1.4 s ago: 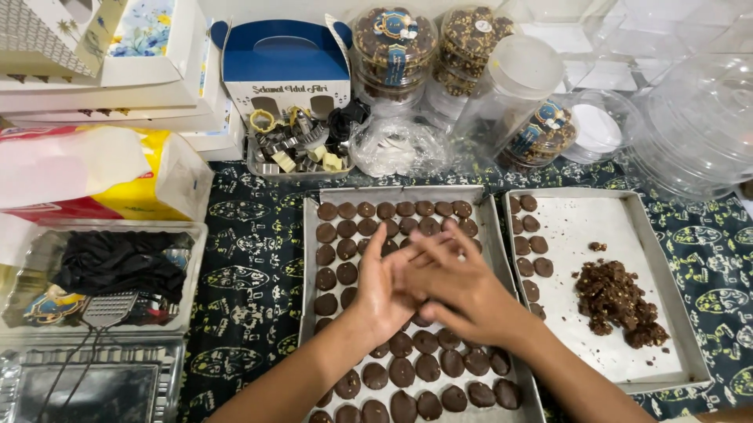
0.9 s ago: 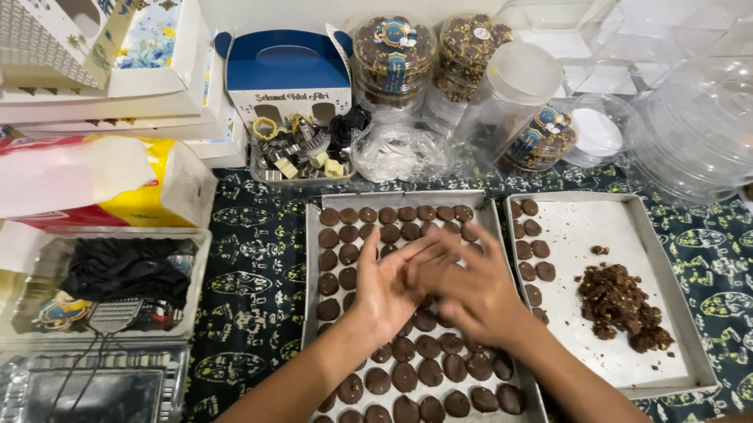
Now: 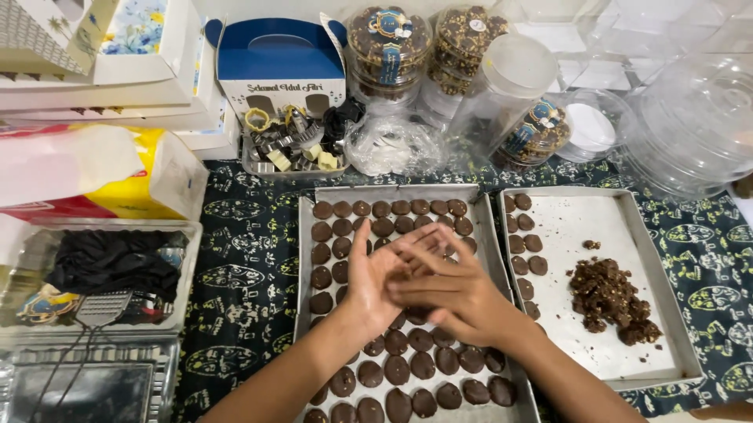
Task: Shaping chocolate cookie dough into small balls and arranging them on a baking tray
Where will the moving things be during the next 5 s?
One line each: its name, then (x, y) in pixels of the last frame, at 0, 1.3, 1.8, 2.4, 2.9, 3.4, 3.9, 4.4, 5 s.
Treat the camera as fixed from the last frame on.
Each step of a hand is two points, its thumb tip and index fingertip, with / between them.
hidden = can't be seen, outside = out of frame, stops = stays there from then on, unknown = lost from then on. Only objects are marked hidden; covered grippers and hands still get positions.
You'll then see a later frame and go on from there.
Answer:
small chocolate dough piece: hidden hidden (404, 256) hidden hidden hidden hidden (406, 274) (405, 274)
left hand: (360, 229)/(426, 237) (360, 226)/(431, 233) (365, 231)/(423, 238) (367, 229)/(431, 234) (364, 235)/(421, 245) (365, 224)/(432, 229) (367, 339)/(356, 226) (370, 213)/(437, 224) (349, 213)/(443, 217)
right hand: (426, 325)/(390, 299) (427, 325)/(395, 297) (433, 302)/(407, 246) (457, 327)/(414, 281) (432, 326)/(397, 282) (398, 336)/(370, 236) (353, 295)/(345, 219) (397, 253)/(391, 198) (372, 277)/(385, 196)

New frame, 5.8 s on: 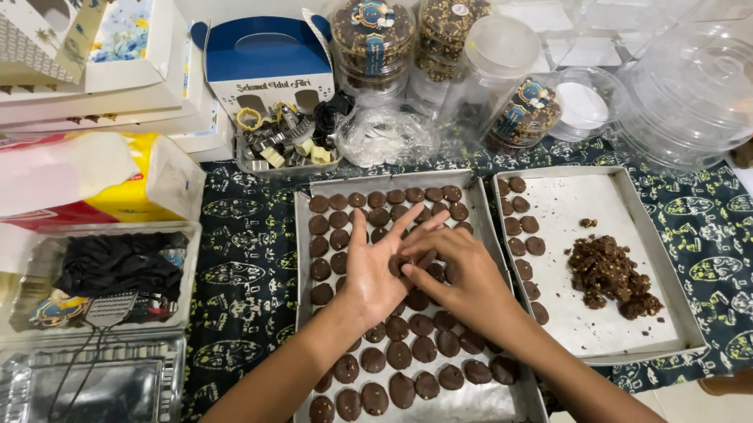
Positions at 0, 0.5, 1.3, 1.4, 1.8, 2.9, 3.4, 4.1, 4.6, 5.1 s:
small chocolate dough piece: (399, 266) (473, 247) (541, 268) stops
right hand: (406, 276)/(402, 253) (486, 251)/(487, 226) (550, 267)/(550, 263) (552, 269)/(551, 260) (598, 228)/(603, 214) (561, 257)/(590, 257) (571, 245)/(589, 247) (622, 246)/(601, 239) (589, 260)/(598, 245) (599, 256)/(594, 241)

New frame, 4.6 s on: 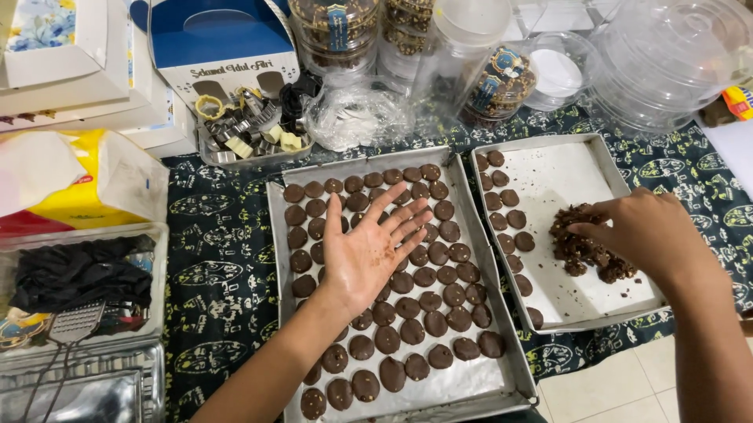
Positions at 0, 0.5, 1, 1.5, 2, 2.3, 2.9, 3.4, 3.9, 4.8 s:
nut-flecked chocolate dough ball: hidden hidden hidden hidden hidden hidden (547, 175) (387, 238) (379, 249) (371, 247)
right hand: (571, 229)/(579, 214) (581, 224)/(576, 210) (621, 214)/(581, 203) (609, 212)/(582, 204) (593, 224)/(586, 212) (597, 219)/(592, 209) (555, 183)/(547, 176) (411, 241)/(390, 240) (378, 258)/(371, 243) (373, 293)/(367, 238)

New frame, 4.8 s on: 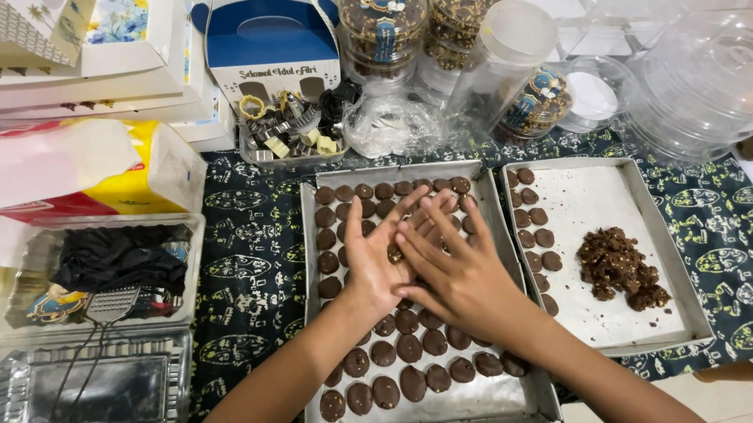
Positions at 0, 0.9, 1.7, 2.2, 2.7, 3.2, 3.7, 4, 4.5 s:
nut-flecked chocolate dough ball: (397, 253) (410, 244) hidden hidden hidden hidden hidden hidden (415, 228)
left hand: (356, 195)/(425, 191) (359, 197)/(431, 203) (365, 200)/(448, 206) (366, 204)/(442, 213) (358, 196)/(433, 199) (375, 199)/(430, 223) (364, 200)/(437, 208) (364, 198)/(438, 207) (374, 201)/(436, 220)
right hand: (397, 298)/(394, 244) (415, 266)/(394, 228) (423, 322)/(382, 264) (442, 276)/(413, 234) (433, 317)/(396, 278) (418, 261)/(405, 207) (453, 301)/(404, 277) (439, 312)/(400, 281) (426, 251)/(409, 209)

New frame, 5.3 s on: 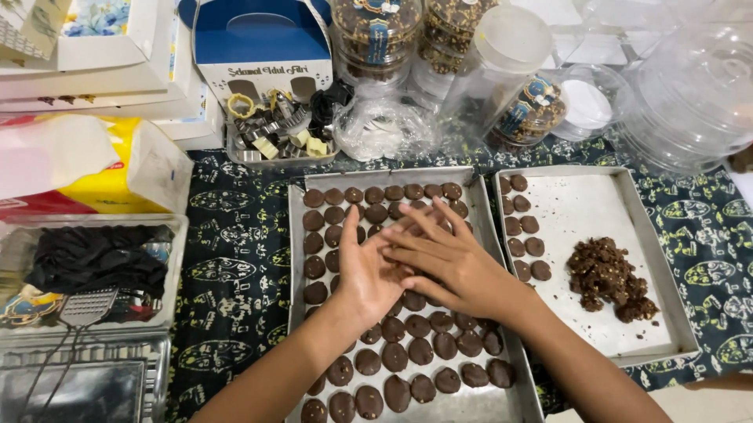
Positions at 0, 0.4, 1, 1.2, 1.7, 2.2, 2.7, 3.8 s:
tiny pinch of chocolate dough: hidden hidden hidden hidden hidden hidden (601, 229) (584, 230)
right hand: (401, 284)/(384, 245) (460, 216)/(432, 207) (587, 248)/(605, 251) (588, 248)/(602, 247) (597, 247)/(600, 244) (602, 241)/(603, 240) (603, 227)/(599, 227) (587, 229)/(591, 229)

